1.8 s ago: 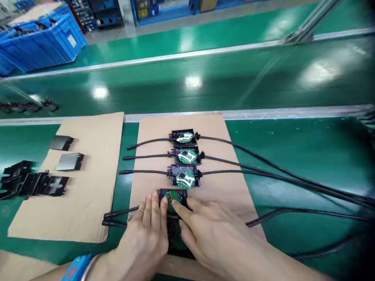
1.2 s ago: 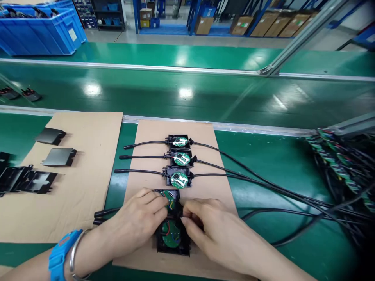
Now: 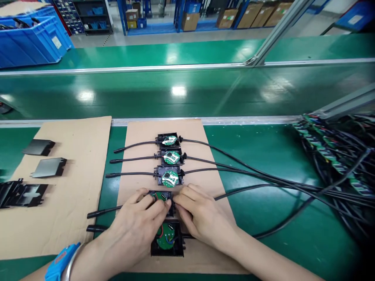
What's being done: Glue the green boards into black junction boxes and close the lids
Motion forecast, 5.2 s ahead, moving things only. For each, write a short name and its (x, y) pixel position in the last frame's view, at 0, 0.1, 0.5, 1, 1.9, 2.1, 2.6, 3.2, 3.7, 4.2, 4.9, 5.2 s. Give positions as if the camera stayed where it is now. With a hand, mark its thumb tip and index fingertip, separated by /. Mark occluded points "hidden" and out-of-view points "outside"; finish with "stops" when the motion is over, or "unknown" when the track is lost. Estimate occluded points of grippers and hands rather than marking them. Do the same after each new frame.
black junction box with green board and cables: (161, 204) (161, 202) (161, 214) stops
black junction box with green board and cables: (169, 176) (169, 176) (169, 175) (171, 181) (169, 178) (169, 177) (168, 178) (170, 176) (170, 178) (170, 176) (171, 177) (169, 186)
left hand: (154, 221)/(172, 201) (154, 224)/(172, 204) (147, 175)/(150, 171) (155, 181)/(158, 185) (154, 176)/(158, 180) (154, 176)/(158, 180) (145, 180)/(153, 179) (161, 185)/(170, 181) (162, 188)/(170, 186) (160, 191)/(173, 186) (158, 193)/(178, 180) (155, 164)/(162, 157)
right hand: (180, 202)/(174, 207) (181, 205)/(178, 213) (196, 174)/(190, 172) (204, 207)/(197, 213) (179, 188)/(172, 185) (179, 188)/(171, 184) (179, 189)/(171, 186) (189, 191)/(182, 183) (187, 181)/(189, 190) (188, 182)/(183, 186) (189, 179)/(183, 185) (196, 161)/(191, 159)

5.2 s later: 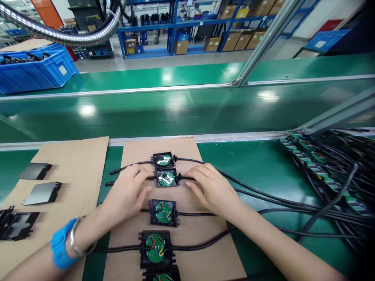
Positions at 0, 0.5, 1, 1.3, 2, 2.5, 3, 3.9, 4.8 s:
black junction box with green board and cables: (166, 179) (167, 181) (166, 179) (166, 179) (165, 187) (165, 187) (165, 188) (167, 188) (165, 191)
left hand: (149, 189)/(156, 181) (152, 180)/(154, 183) (152, 177)/(152, 179) (151, 181)/(154, 181) (151, 183)/(149, 194) (145, 191)/(157, 182) (151, 192)/(161, 185) (159, 193)/(170, 192) (157, 199)/(176, 193)
right hand: (189, 184)/(185, 182) (195, 196)/(185, 199) (177, 187)/(167, 182) (176, 187)/(167, 183) (175, 198)/(166, 192) (174, 198)/(167, 192) (178, 200)/(168, 193) (184, 189)/(182, 194) (181, 187)/(177, 192)

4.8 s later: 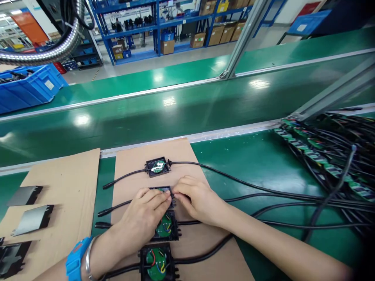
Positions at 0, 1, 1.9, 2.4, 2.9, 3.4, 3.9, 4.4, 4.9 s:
black junction box with green board and cables: (157, 166) (157, 165) (156, 164) (156, 169) (156, 174) (157, 174) (157, 176) (157, 175) (160, 175)
left hand: (154, 208)/(173, 199) (141, 167)/(144, 170) (145, 164)/(145, 168) (144, 170)/(146, 174) (142, 177)/(142, 180) (141, 189)/(151, 175) (152, 181)/(159, 181) (151, 184)/(158, 183) (152, 187)/(160, 182)
right hand: (178, 192)/(174, 197) (177, 165)/(175, 171) (165, 166)/(159, 168) (166, 171)/(159, 173) (165, 179)/(161, 181) (165, 179)/(160, 180) (174, 184)/(166, 173) (169, 171)/(170, 176) (171, 177)/(168, 181)

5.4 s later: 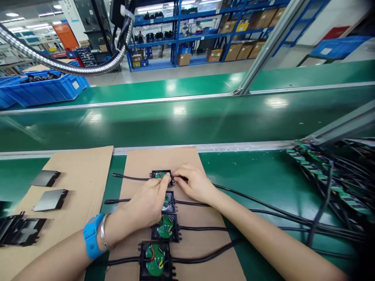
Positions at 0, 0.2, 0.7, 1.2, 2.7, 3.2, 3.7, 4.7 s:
black junction box with green board and cables: hidden outside outside outside (163, 239) (134, 150) (119, 139) (62, 151)
black junction box with green board and cables: (155, 259) (155, 259) (155, 259) (155, 259) (162, 210) (133, 139) (120, 130) (66, 140)
black junction box with green board and cables: (167, 202) (167, 202) (167, 202) (159, 197) hidden hidden hidden hidden
black junction box with green board and cables: (162, 178) (162, 177) (157, 178) (157, 180) (156, 190) (131, 126) (117, 121) (71, 129)
empty black plastic box: (29, 232) (29, 232) (29, 232) (29, 232) hidden hidden hidden (40, 234)
left hand: (156, 201)/(170, 177) (163, 203)/(173, 180) (147, 177)/(149, 179) (143, 192)/(147, 192) (130, 208)/(140, 194) (115, 135)/(113, 134) (94, 151)/(99, 143) (33, 245)/(35, 241)
right hand: (177, 176)/(172, 177) (175, 176)/(171, 177) (153, 188)/(153, 181) (159, 199)/(156, 195) (237, 234)/(220, 200) unknown

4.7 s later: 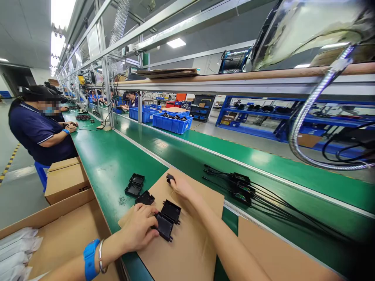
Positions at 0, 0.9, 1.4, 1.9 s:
empty black plastic box: (172, 180) (186, 211) (204, 227) outside
empty black plastic box: (171, 211) (182, 227) (202, 251) outside
empty black plastic box: (163, 226) (182, 250) outside outside
empty black plastic box: (145, 200) (145, 201) (156, 201) outside
left hand: (158, 231)/(159, 229) (145, 198)/(143, 193) (155, 200)/(156, 198) outside
right hand: (168, 184)/(170, 181) (181, 239)/(180, 219) (202, 273)/(196, 239) outside

